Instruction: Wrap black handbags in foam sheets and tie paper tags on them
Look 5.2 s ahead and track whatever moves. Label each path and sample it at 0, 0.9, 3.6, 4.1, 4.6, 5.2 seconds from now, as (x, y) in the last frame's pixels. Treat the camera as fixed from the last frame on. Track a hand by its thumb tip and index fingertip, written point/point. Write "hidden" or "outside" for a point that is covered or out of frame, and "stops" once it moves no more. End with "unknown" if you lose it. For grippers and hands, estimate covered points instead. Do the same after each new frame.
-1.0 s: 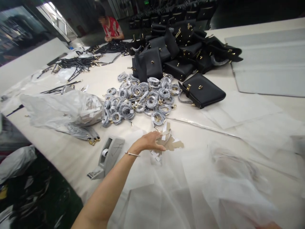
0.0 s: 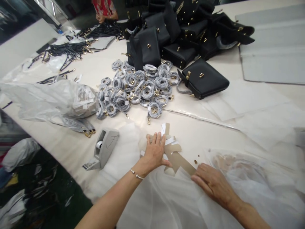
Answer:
bunch of cardboard strips: (171, 151) (169, 144) (25, 45) (75, 81) stops
pile of white foam sheets: (179, 197) (173, 206) stops
left hand: (171, 165)/(164, 135) (183, 161)/(170, 138) outside (34, 68)/(15, 66) unknown
right hand: (194, 174)/(197, 179) (182, 163)/(188, 167) unknown

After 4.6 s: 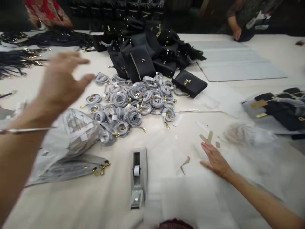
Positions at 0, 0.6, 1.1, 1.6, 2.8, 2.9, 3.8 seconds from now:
small bunch of cardboard strips: (207, 137) (207, 137) (209, 140) (215, 139) (210, 141) (209, 139) (195, 127)
right hand: (201, 160)/(202, 145) (223, 184)/(215, 178) (224, 150)/(215, 148) (221, 153)/(227, 157) (222, 143)/(219, 143) unknown

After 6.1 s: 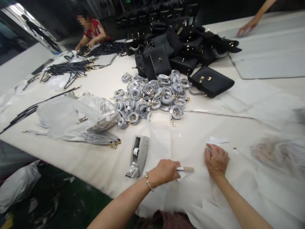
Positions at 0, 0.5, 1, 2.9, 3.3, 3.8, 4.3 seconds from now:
small bunch of cardboard strips: (184, 170) (75, 107) (72, 84) hidden hidden hidden hidden
clear plastic bag of strings: (276, 156) (276, 156) (276, 156) (276, 156) (276, 156) (276, 156) outside
pile of white foam sheets: (210, 200) (210, 200) (210, 200) (210, 200) (210, 200) (219, 203) (197, 172)
left hand: (181, 179)/(180, 173) (54, 104)/(54, 100) (116, 88)/(111, 79) (131, 141)/(130, 125) (210, 209)/(217, 176) outside (192, 190)/(193, 181)

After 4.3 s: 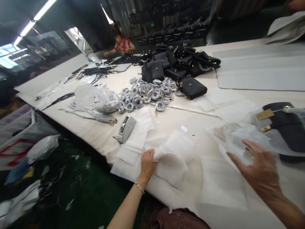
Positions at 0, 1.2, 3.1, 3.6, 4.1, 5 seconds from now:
pile of white foam sheets: (172, 160) (189, 121) hidden outside (253, 220) (173, 137)
left hand: (153, 158)/(156, 152) (145, 149)/(142, 144) (133, 136)/(132, 133) (164, 144)/(165, 135) outside (157, 132)/(151, 126)
right hand: (227, 152)/(241, 137) (190, 123)/(189, 117) unknown

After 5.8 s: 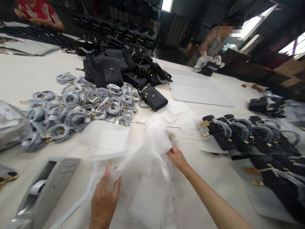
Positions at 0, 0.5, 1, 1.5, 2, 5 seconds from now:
clear plastic bag of strings: (159, 135) (143, 149) stops
pile of white foam sheets: (143, 178) (128, 186) (144, 207) stops
black handbag: (154, 98) (154, 98) (154, 98) (154, 98) (154, 98) (165, 97)
left hand: (118, 176)/(110, 162) (104, 183)/(60, 184) (143, 197)/(146, 181) (154, 201)/(152, 195) (179, 159)/(179, 161) (180, 93)/(175, 87)
right hand: (165, 150)/(163, 149) (172, 155)/(170, 148) (191, 206)/(187, 188) (205, 178)/(203, 168) (199, 169)/(199, 160) (199, 168)/(198, 160)

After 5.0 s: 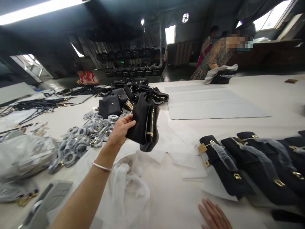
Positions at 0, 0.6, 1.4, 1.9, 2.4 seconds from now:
black handbag: (144, 123) (162, 157) (194, 216) stops
few white foam sheets: (176, 145) (176, 145) (167, 138) (171, 159) (154, 206)
right hand: (203, 223)/(199, 206) (209, 219)/(201, 209) (175, 131)/(181, 127) (176, 147)/(177, 143) unknown

